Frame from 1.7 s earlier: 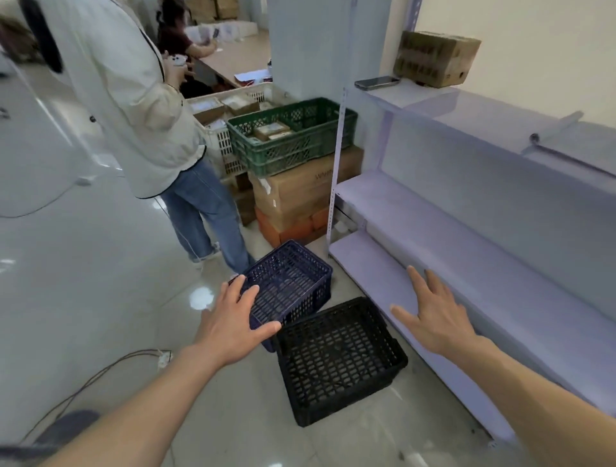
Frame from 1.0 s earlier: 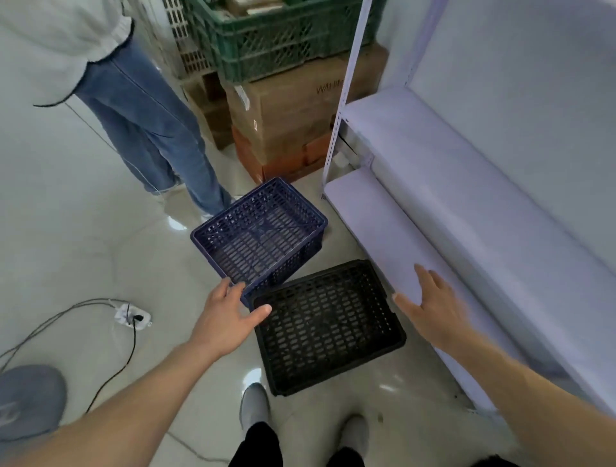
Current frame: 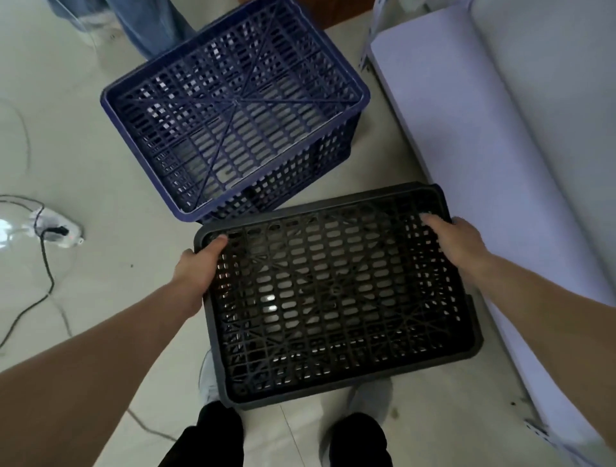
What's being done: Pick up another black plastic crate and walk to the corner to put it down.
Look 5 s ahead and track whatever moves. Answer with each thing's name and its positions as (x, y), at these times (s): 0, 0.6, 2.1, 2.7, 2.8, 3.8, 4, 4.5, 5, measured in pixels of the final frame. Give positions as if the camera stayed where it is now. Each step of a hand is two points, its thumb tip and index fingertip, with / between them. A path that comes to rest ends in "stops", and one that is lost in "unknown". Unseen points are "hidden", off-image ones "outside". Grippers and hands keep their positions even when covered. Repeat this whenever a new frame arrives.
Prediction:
black plastic crate: (335, 292) (368, 316) (328, 361) (337, 349) (333, 350) (308, 347) (308, 350) (298, 394) outside
left hand: (227, 232)/(214, 253) (217, 280)/(215, 304) (305, 276)/(290, 271) (220, 269)/(231, 282) (216, 290)/(226, 302) (192, 336)/(185, 334) (211, 323)/(203, 306) (183, 331)/(174, 335) unknown
right hand: (419, 211)/(438, 221) (607, 316)/(541, 337) outside/(453, 452) outside outside outside outside outside unknown

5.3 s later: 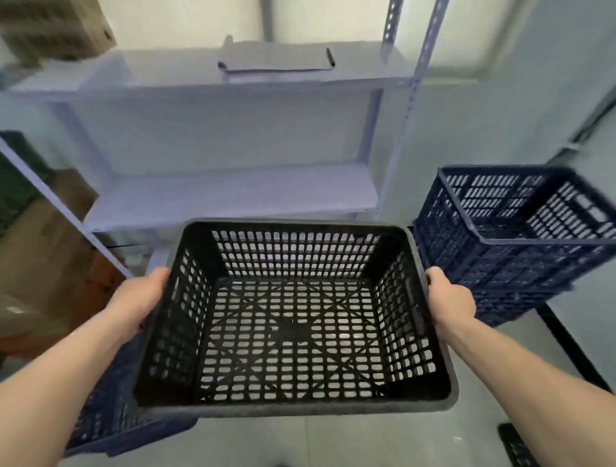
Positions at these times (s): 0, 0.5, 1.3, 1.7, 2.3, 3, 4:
black plastic crate: (296, 320) (516, 408) outside outside outside outside outside
left hand: (168, 265)/(167, 289) (310, 261)/(302, 292) (553, 309)/(526, 332) outside/(594, 363) outside outside outside
right hand: (429, 268)/(427, 296) outside outside outside outside outside outside

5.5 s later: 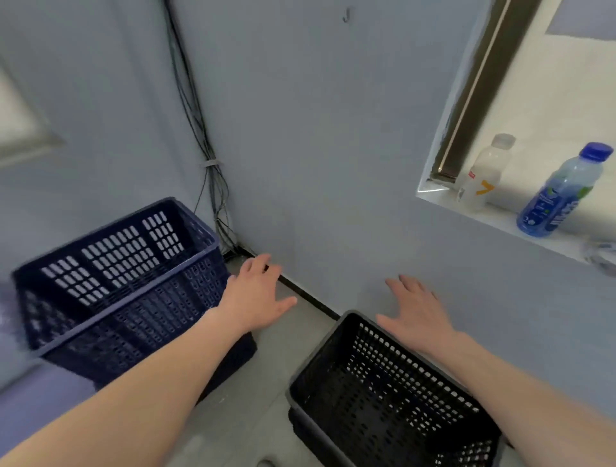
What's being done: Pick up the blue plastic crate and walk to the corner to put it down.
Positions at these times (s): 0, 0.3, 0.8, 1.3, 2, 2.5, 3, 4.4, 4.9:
left hand: (296, 293)/(280, 263) (204, 321)/(183, 279) outside unknown
right hand: (375, 312)/(387, 276) (297, 317)/(295, 260) (65, 445)/(43, 361) outside unknown

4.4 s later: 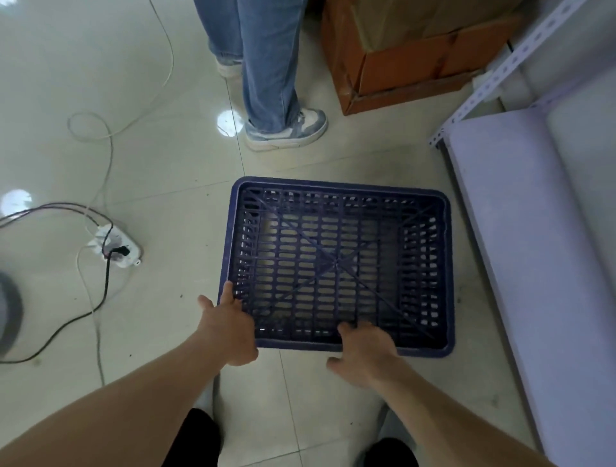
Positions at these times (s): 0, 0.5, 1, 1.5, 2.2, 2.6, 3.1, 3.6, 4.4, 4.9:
blue plastic crate: (337, 265) (323, 298) (323, 297) (310, 316) (306, 365) (311, 398) (305, 424) (302, 443) (298, 446) (284, 460)
left hand: (249, 346)/(243, 328) (253, 249)/(237, 240) (170, 224)/(199, 261) (144, 325)/(164, 345) (176, 323)/(188, 335) (163, 325)/(204, 345) (132, 425)/(178, 440) (168, 455)/outside (178, 418)/(200, 423) (168, 414)/(183, 407)
right hand: (326, 359)/(341, 331) (424, 294)/(455, 295) (471, 275)/(447, 293) (440, 395)/(433, 398) (426, 382)/(422, 382) (471, 411)/(438, 411) outside outside outside outside

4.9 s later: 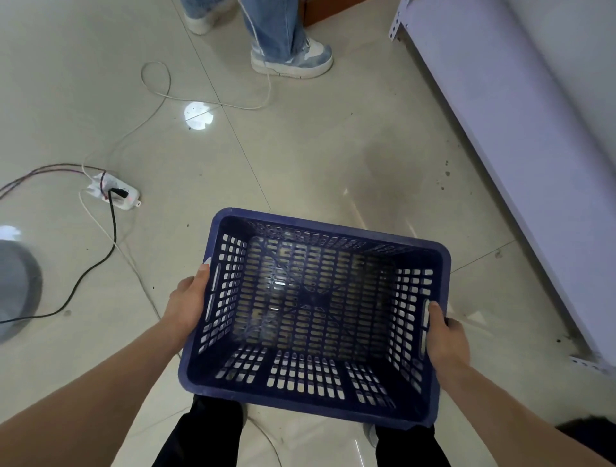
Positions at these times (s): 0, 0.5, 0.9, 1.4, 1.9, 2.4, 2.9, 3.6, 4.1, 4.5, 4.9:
blue plastic crate: (316, 316) (315, 322) (329, 306) (508, 343) hidden hidden hidden hidden hidden hidden hidden
left hand: (199, 261)/(213, 283) (181, 265)/(206, 291) (41, 156)/(117, 238) unknown
right hand: (436, 302)/(430, 324) (459, 295)/(433, 319) outside unknown

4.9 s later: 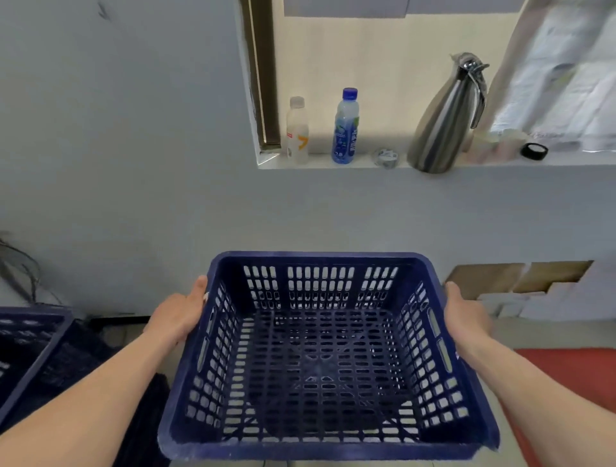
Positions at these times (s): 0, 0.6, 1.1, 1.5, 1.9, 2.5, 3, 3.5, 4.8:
blue plastic crate: (324, 356) (329, 326) (336, 323) (334, 322) (334, 316) stops
left hand: (205, 276)/(201, 325) (240, 242)/(233, 281) (247, 254)/(241, 288) (258, 251)/(243, 275) (257, 254)/(249, 281) (213, 332)/(196, 318) (174, 411)/(157, 390) outside outside/(182, 464)
right hand: (454, 285)/(445, 317) (428, 265)/(426, 295) (419, 257)/(427, 286) (405, 258)/(420, 275) (379, 262)/(395, 252) (337, 340)/(367, 311) (360, 404)/(391, 364) outside/(431, 431) outside/(438, 459)

